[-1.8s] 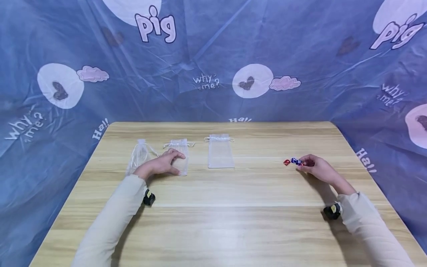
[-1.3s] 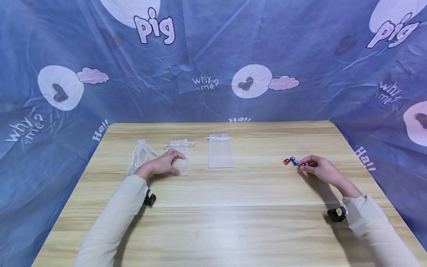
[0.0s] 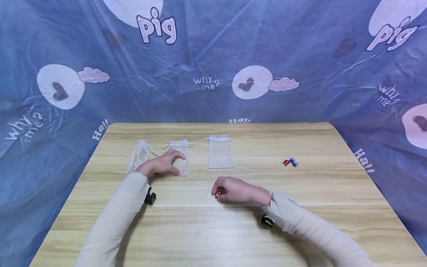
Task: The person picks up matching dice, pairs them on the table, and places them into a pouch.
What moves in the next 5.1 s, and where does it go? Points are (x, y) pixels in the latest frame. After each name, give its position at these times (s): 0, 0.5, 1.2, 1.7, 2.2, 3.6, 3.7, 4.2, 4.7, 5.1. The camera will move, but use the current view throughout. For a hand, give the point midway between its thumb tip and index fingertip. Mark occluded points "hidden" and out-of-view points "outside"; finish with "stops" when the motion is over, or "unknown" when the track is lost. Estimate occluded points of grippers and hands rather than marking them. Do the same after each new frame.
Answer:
red die: (286, 162) (286, 162) (286, 162) (286, 162) (271, 166) (230, 193) stops
left hand: (186, 168) (186, 168) (186, 168) (186, 168) (186, 168) (186, 168) (186, 168) (185, 165) (174, 149) (173, 150)
right hand: (220, 199) (246, 177) (287, 163) (290, 164) (276, 168) (232, 198) (232, 198) (226, 177) (203, 158) (193, 156)

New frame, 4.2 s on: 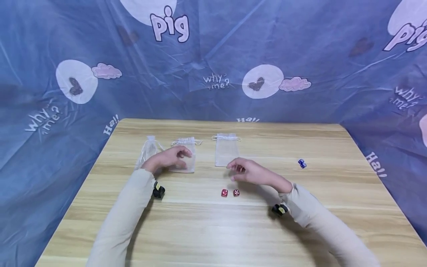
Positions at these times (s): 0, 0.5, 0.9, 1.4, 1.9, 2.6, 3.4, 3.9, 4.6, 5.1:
sheer white drawstring pouch: (184, 156) (184, 156) (184, 156) (184, 157) (191, 157) (192, 157) (195, 168) stops
left hand: (192, 162) (182, 146) (181, 147) (182, 149) (182, 146) (184, 147) (194, 163) (193, 166) (204, 166) (204, 165)
right hand: (233, 176) (210, 156) (200, 153) (196, 154) (198, 150) (199, 148) (206, 157) (208, 159) (208, 161) (223, 166)

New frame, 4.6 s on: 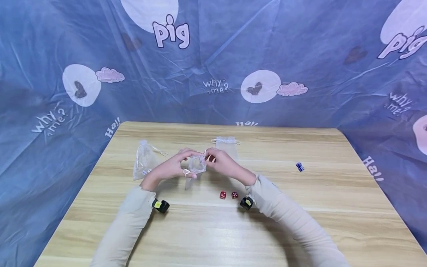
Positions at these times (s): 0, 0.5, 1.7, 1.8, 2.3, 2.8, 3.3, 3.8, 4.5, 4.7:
red die: (223, 195) (223, 195) (223, 195) (223, 195) (223, 195) (223, 196) (224, 193) (220, 176) (194, 165) (195, 168)
red die: (234, 195) (234, 195) (201, 162) (199, 161) (183, 186) stops
sheer white drawstring pouch: (194, 169) (191, 170) (192, 174) stops
right hand: (207, 163) (221, 168) (203, 164) (201, 163) (213, 164) (224, 196) (226, 197) (223, 178) (197, 165) (203, 162)

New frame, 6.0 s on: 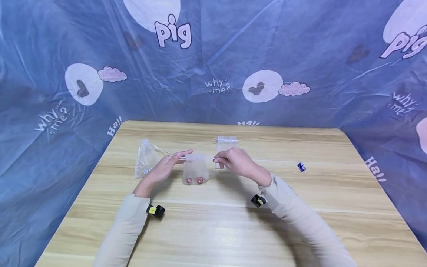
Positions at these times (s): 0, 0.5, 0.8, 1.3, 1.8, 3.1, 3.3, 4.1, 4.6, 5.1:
red die: (200, 180) (200, 179) (201, 180) (201, 179) (193, 174) (195, 171) (195, 171) hidden hidden hidden
red die: (189, 181) (189, 182) (189, 182) (190, 181) (183, 172) (185, 170) (185, 170) hidden hidden hidden
sheer white drawstring pouch: (195, 169) (195, 169) (196, 171) (197, 165) (192, 158) (196, 156) stops
left hand: (190, 153) (191, 160) (190, 162) (192, 170) (186, 157) (210, 142) (224, 144) (233, 155) (232, 162) (233, 162)
right hand: (218, 162) (209, 167) (206, 172) (205, 171) (201, 159) (247, 144) (263, 144) (311, 161) (311, 168) (309, 171)

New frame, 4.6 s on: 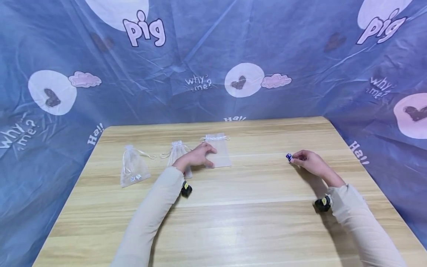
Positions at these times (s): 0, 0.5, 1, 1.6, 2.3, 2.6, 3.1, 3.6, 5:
blue die: (291, 159) (288, 163) (255, 177) (232, 193) stops
blue die: (288, 156) (288, 156) (288, 156) (288, 156) (289, 155) (289, 155) (288, 156) (259, 174) (238, 191)
right hand: (298, 160) (295, 163) (261, 180) (236, 196) (286, 156) (292, 156) (293, 157) (265, 176) (243, 190)

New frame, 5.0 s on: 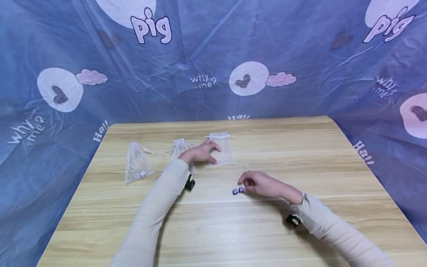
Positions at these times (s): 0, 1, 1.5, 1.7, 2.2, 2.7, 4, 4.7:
left hand: (223, 158) (217, 137) (218, 142) (217, 140) (218, 137) (222, 148) (230, 153) (234, 152)
right hand: (246, 189) (236, 140) (235, 145) (235, 143) (238, 139) (239, 146) stops

